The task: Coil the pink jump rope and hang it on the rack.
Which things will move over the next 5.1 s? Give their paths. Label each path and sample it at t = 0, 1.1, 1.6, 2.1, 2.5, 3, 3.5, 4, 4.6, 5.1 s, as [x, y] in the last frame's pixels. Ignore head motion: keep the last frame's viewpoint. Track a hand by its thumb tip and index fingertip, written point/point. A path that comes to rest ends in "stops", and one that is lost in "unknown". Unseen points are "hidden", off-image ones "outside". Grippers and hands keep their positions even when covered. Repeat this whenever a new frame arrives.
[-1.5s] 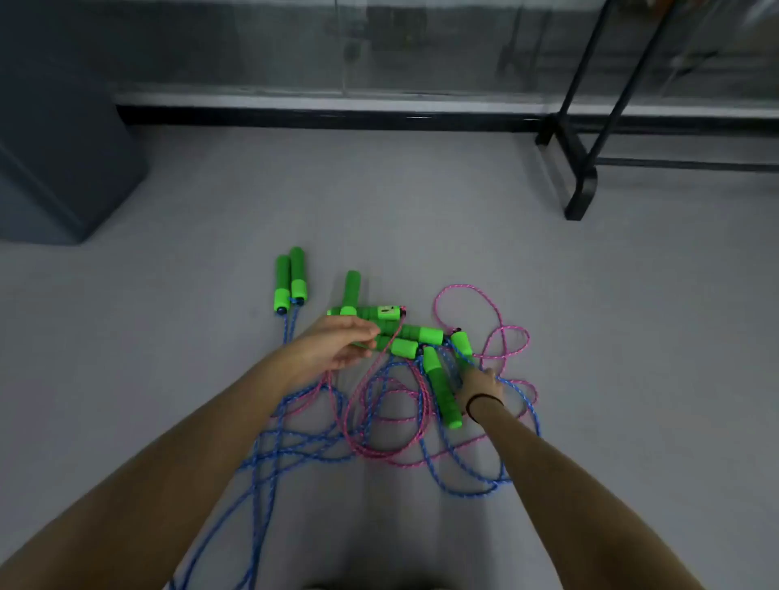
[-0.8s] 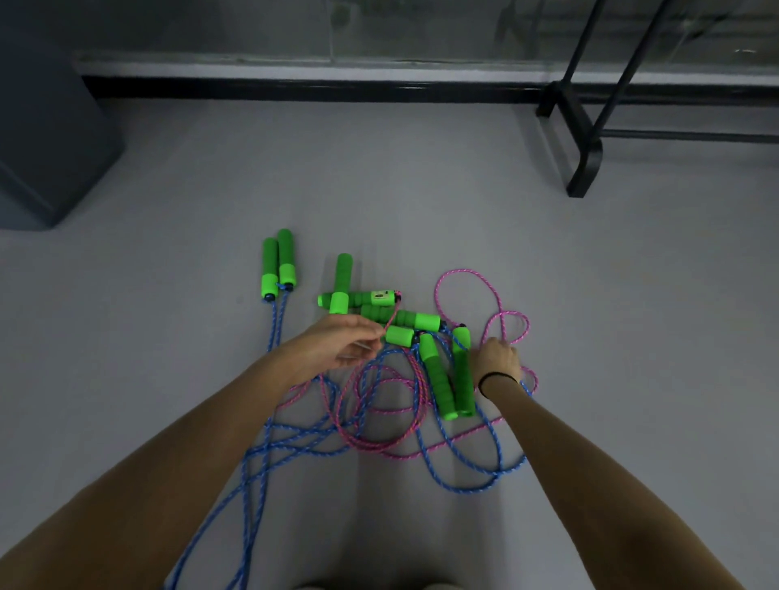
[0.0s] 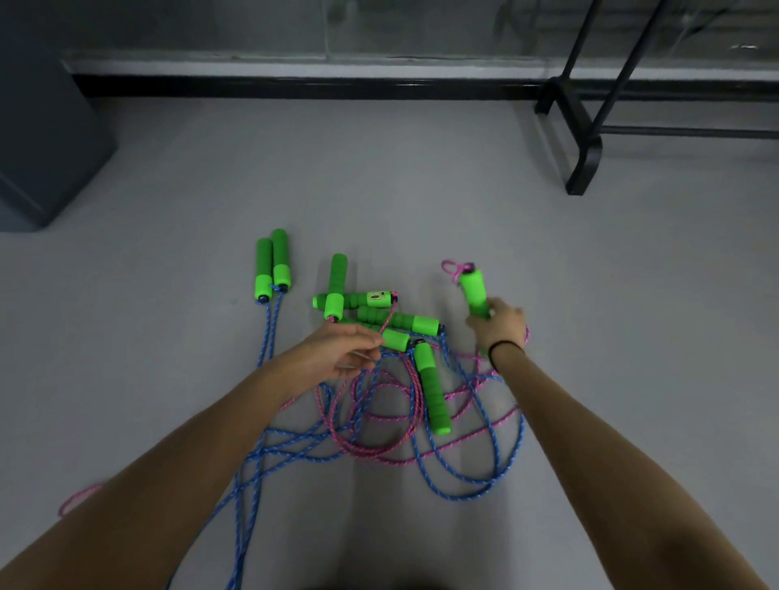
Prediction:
pink jump rope with green handles: [469, 328] [513, 126] hidden hidden hidden hidden hidden hidden hidden hidden
left hand: [381, 342]/[386, 344] [382, 314]/[386, 317] unknown
right hand: [468, 316]/[484, 308] [484, 132]/[485, 126] unknown

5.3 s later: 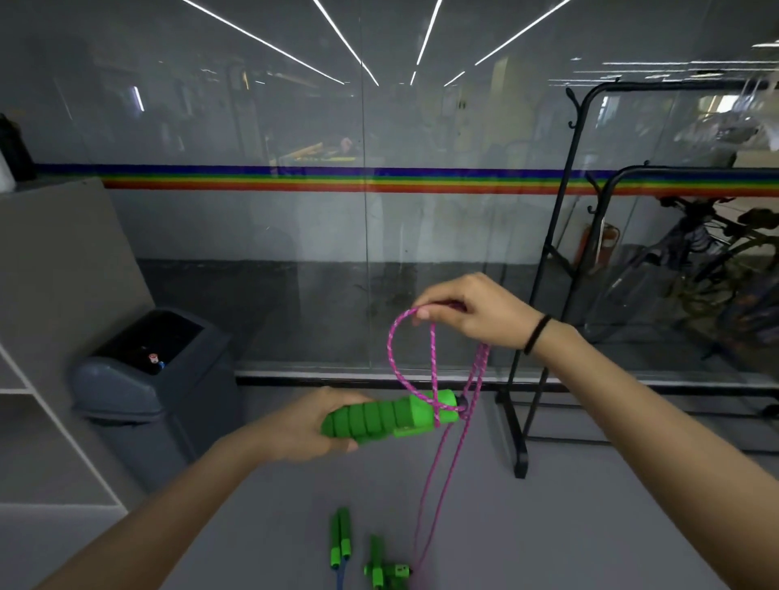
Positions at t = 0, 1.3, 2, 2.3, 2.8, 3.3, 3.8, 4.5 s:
pink jump rope with green handles: [402, 416] [358, 335] [354, 294] [384, 380] [384, 361] [359, 284] [379, 338] [330, 256]
blue jump rope with green handles: [396, 583] [396, 583] [396, 583] [396, 583] [396, 583] [396, 583] outside outside
left hand: [359, 447]/[383, 412] [358, 383]/[385, 364] [366, 338]/[353, 337] [366, 404]/[367, 382] [347, 398]/[354, 373] [357, 332]/[348, 319] [341, 376]/[351, 354] [331, 318]/[329, 306]
right hand: [415, 311]/[407, 315] [440, 310]/[440, 333] [416, 369]/[406, 362] [397, 367]/[399, 366] [400, 323]/[409, 316] [385, 351]/[392, 364] [403, 341]/[412, 331] [378, 308]/[377, 329]

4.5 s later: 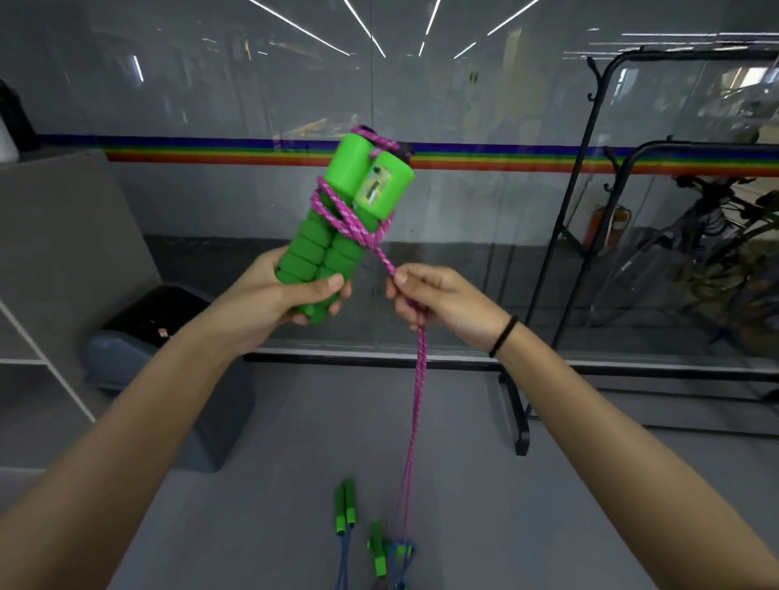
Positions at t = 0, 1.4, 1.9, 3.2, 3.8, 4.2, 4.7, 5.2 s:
pink jump rope with green handles: [347, 225] [360, 344] [337, 299] [353, 418] [296, 408] [299, 384] [384, 410] [348, 447]
blue jump rope with green handles: [399, 560] [422, 511] [359, 473] [409, 372] [416, 379] [414, 462] [425, 519] [417, 446]
left hand: [350, 287]/[346, 277] [376, 398]/[384, 378] [365, 353]/[371, 335] [370, 481]/[377, 462] [320, 428]/[335, 391] [332, 413]/[345, 374] [387, 486]/[400, 455] [361, 532]/[378, 487]
right hand: [394, 280]/[392, 301] [389, 336]/[402, 360] [379, 358]/[369, 367] [476, 172]/[464, 191] [512, 186]/[496, 203] [464, 367]/[478, 364] [413, 428]/[416, 446] [451, 341]/[443, 362]

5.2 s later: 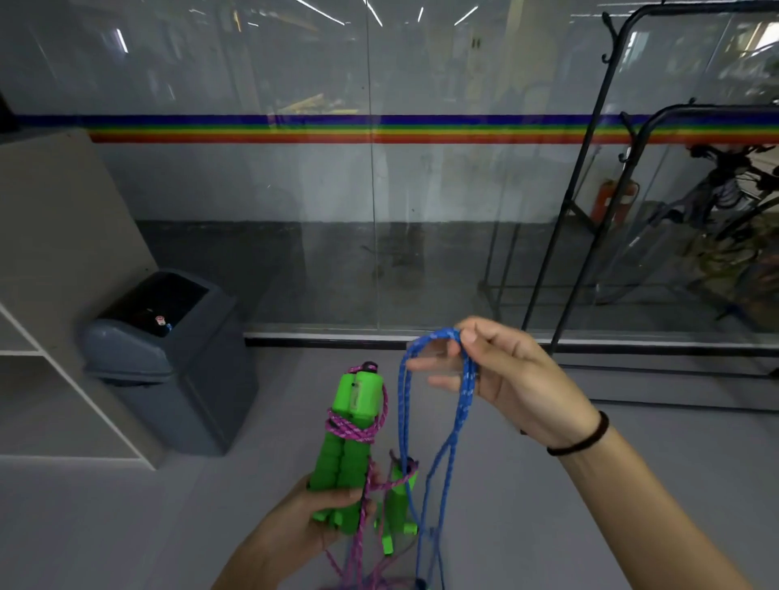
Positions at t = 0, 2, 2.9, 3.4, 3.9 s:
pink jump rope with green handles: [351, 444] [243, 397] [304, 353] [327, 391] [368, 415]
blue jump rope with green handles: [426, 456] [447, 514] outside [437, 514] [433, 411]
left hand: [366, 538]/[383, 485] [291, 449]/[309, 395] [344, 431]/[351, 356] [356, 465]/[361, 423] [397, 478]/[403, 437]
right hand: [462, 333]/[452, 357] [477, 457]/[477, 463] outside/[378, 583] [418, 410]/[406, 415] [466, 166]/[420, 168]

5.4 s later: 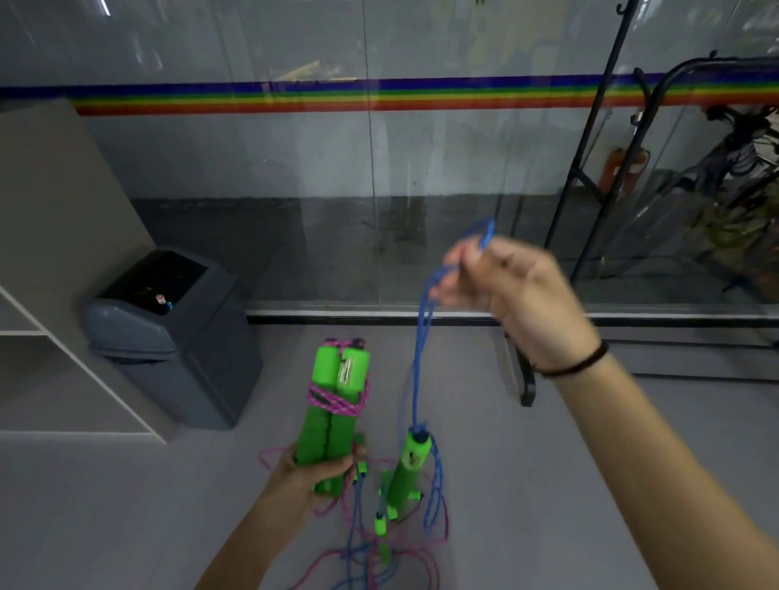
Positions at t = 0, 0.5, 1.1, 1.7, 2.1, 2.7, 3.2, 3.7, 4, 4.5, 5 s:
pink jump rope with green handles: [335, 414] [288, 420] [237, 426] [318, 254] [308, 228] [220, 226] [253, 333] [322, 391] [335, 389] [421, 352] [338, 327]
blue jump rope with green handles: [417, 438] [465, 318] [445, 457] [402, 527] [359, 533] [390, 524] [465, 487] [496, 403] [476, 409] [430, 441] [463, 425]
right hand: [466, 254]/[446, 264] outside [525, 332]/[521, 333] [419, 498]/[416, 482] [362, 546]/[364, 520] [382, 495]/[383, 514] [464, 382]/[455, 403] [499, 264]/[467, 267] [487, 266]/[464, 284] [430, 287]/[402, 300] [524, 412]/[533, 410]

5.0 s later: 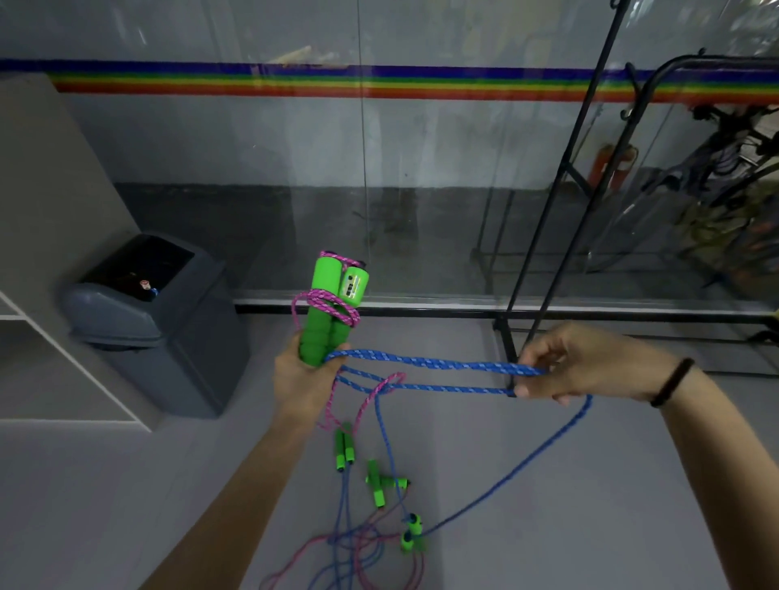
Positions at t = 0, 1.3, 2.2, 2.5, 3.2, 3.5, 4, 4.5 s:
pink jump rope with green handles: [329, 311] [313, 331] [368, 389] [350, 396] [311, 387] [241, 318] [241, 278] [314, 263]
blue jump rope with green handles: [450, 408] [455, 421] [411, 462] [404, 443] [483, 474] [437, 463] [422, 497] [325, 516]
left hand: [345, 350]/[331, 338] [331, 337]/[334, 341] [391, 443]/[385, 414] [391, 440]/[382, 417] [330, 431]/[309, 422] [267, 362]/[245, 348] [275, 321]/[256, 304] [339, 310]/[328, 286]
right hand: [510, 394]/[519, 393] [622, 400]/[620, 406] [408, 400]/[422, 432] [418, 394]/[421, 422] [499, 380]/[509, 411] [499, 409]/[497, 435] [437, 453]/[445, 439] [352, 528]/[363, 534]

